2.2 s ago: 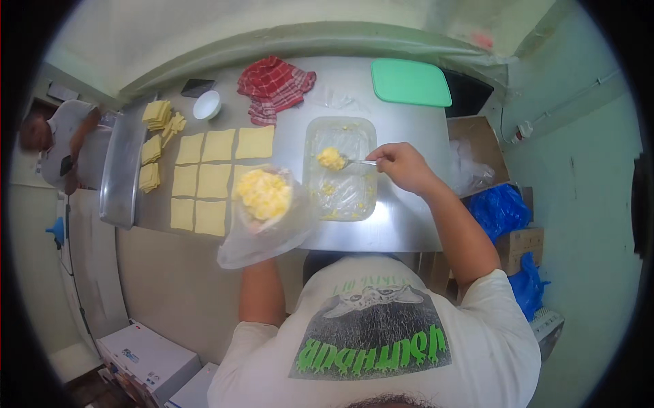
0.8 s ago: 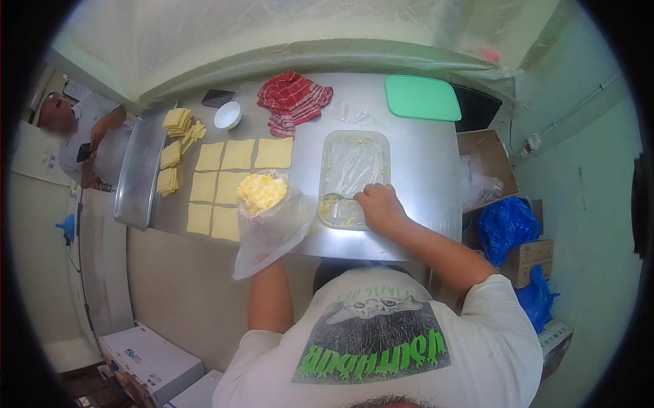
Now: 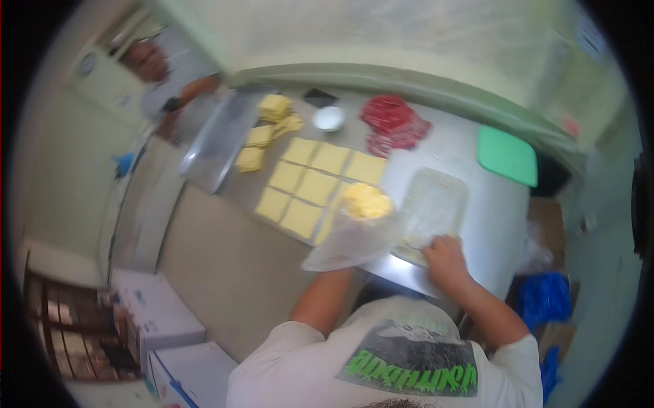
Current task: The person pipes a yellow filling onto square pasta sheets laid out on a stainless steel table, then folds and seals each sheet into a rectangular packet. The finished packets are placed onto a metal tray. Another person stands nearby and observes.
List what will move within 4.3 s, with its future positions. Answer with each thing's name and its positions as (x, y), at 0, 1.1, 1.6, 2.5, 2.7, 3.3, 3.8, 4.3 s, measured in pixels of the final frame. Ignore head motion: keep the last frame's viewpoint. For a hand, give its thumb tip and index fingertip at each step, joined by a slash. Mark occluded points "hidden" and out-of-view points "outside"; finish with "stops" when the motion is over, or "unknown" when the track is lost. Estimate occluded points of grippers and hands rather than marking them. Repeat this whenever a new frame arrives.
clear plastic piping bag of yellow filling: (360, 219) (355, 226) (361, 232) (367, 234) (368, 234) (348, 232) (390, 218) (373, 206)
metal spoon: (418, 248) (429, 235) (429, 249) (441, 251) (428, 257) (416, 244) (426, 205) (448, 234)
left hand: (347, 207)/(360, 193) (333, 212)/(353, 200) (331, 218)/(359, 203) (339, 220)/(370, 208) (348, 220)/(372, 209) (322, 214)/(350, 205) (378, 198)/(395, 182) (375, 197)/(373, 166)
right hand: (429, 257)/(426, 253) (447, 249)/(441, 244) (449, 260)/(444, 256) (457, 257)/(455, 257) (445, 264)/(444, 264) (442, 247)/(435, 246) (455, 233)/(447, 221) (461, 241)/(459, 233)

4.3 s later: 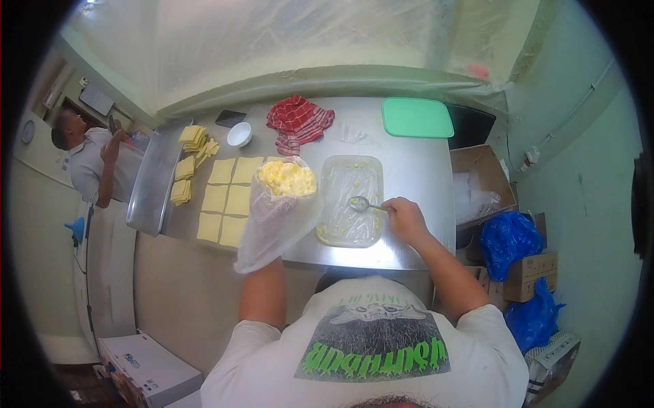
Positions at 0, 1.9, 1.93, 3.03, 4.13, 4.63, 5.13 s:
clear plastic piping bag of yellow filling: (282, 199) (328, 150) (326, 163) (382, 195) (221, 227) stops
left hand: (279, 190)/(275, 163) (312, 134)/(314, 125) (315, 132)/(317, 125) (208, 181)/(211, 173) (192, 220)/(192, 218) stops
right hand: (387, 210)/(383, 203) (371, 127)/(368, 135) (375, 122)/(371, 131) (422, 184)/(407, 177) (239, 212)/(231, 221) stops

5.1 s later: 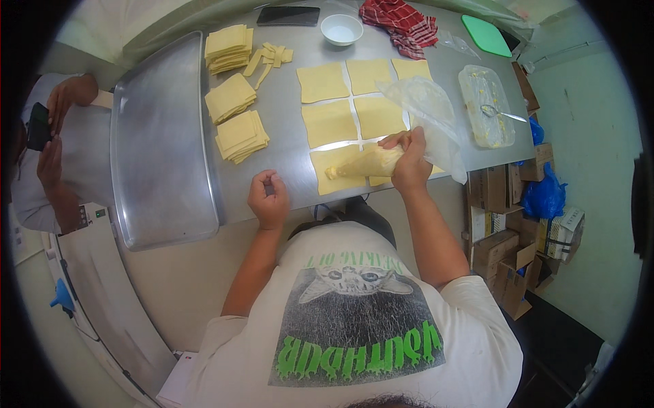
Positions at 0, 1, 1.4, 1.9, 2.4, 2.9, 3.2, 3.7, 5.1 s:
clear plastic piping bag of yellow filling: (378, 161) (383, 159) (383, 161) (430, 156) (424, 158) (427, 159) (431, 159) (445, 157) (465, 156)
left hand: (275, 176)/(273, 172) (273, 176)/(272, 173) (273, 176)/(272, 173) (271, 177)/(270, 174) (266, 177)/(265, 173) (267, 176)/(265, 174) (266, 177)/(264, 173) (265, 177)/(263, 173) (257, 176)/(256, 173)
right hand: (418, 127)/(392, 146) (425, 128)/(400, 145) (422, 131)/(401, 146) (470, 139)/(460, 148) (461, 134)/(449, 145) (467, 135)/(454, 147) (468, 135)/(458, 146) (488, 139)/(473, 145) (498, 137)/(491, 147)

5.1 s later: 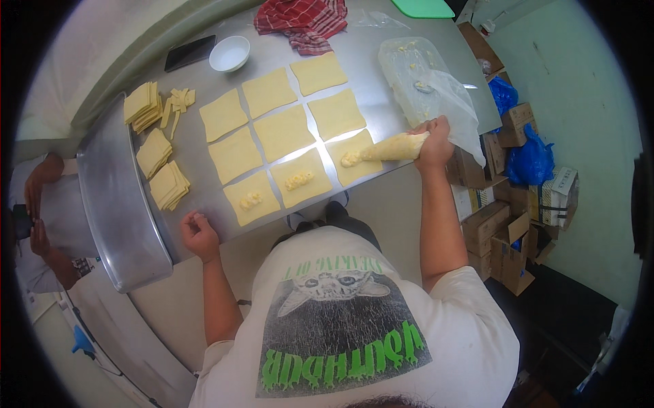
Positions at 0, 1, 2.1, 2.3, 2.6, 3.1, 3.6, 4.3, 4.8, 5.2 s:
clear plastic piping bag of yellow filling: (400, 148) (368, 102) (383, 100) (389, 95) (352, 96) (309, 114) (319, 113) (321, 100) (251, 132) (244, 136)
right hand: (438, 116)/(431, 130) (404, 68)/(396, 80) (417, 66)/(410, 73) (431, 63)/(421, 72) (400, 58)/(385, 72) (342, 70)/(334, 85) (356, 66)/(347, 80) (364, 52)/(350, 71) (271, 78)/(265, 100) (260, 79)/(258, 101)

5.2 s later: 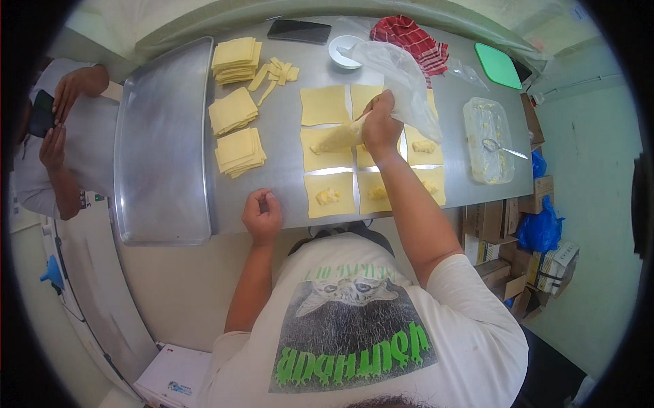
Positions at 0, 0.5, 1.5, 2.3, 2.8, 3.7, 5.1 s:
clear plastic piping bag of yellow filling: (349, 135) (358, 135) (370, 113) (378, 86) (344, 88) (351, 90) (391, 93)
left hand: (268, 194)/(267, 191) (268, 194)/(267, 191) (330, 154)/(313, 126) (359, 164)/(368, 142) (260, 199)/(259, 193) stops
right hand: (386, 91)/(374, 109) (394, 92)/(380, 103) (395, 77)/(389, 94) (410, 67)/(383, 71) (364, 60)/(344, 74) (370, 63)/(358, 75) (415, 68)/(401, 78)

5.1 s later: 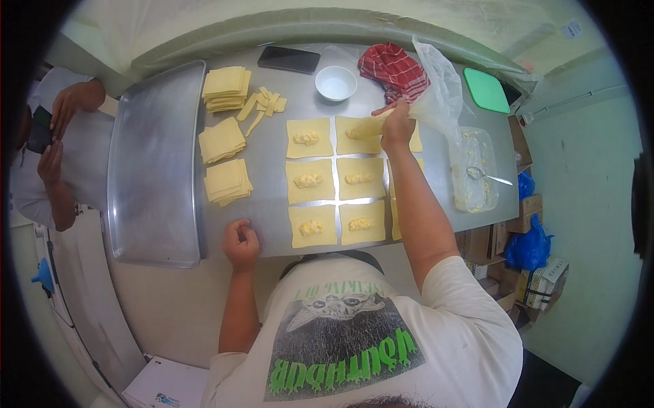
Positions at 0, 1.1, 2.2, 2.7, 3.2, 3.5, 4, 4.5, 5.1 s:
clear plastic piping bag of yellow filling: (376, 124) (393, 125) (419, 130) (423, 130) (430, 129) (445, 152) (391, 172) (444, 175) (495, 198)
left hand: (243, 228)/(244, 222) (242, 229)/(243, 223) (238, 227)/(240, 222) (237, 229)/(239, 223) (236, 227)/(239, 222) (238, 226)/(239, 221) (238, 226)/(240, 220) (237, 224)/(238, 217) (231, 219)/(231, 213)
right hand: (401, 99)/(386, 109) (419, 104)/(406, 109) (444, 110)/(434, 114) (448, 111)/(439, 116) (458, 113)/(448, 118) (473, 136)/(462, 144) (415, 146)/(404, 155) (479, 162)/(464, 171) (515, 192)/(506, 191)

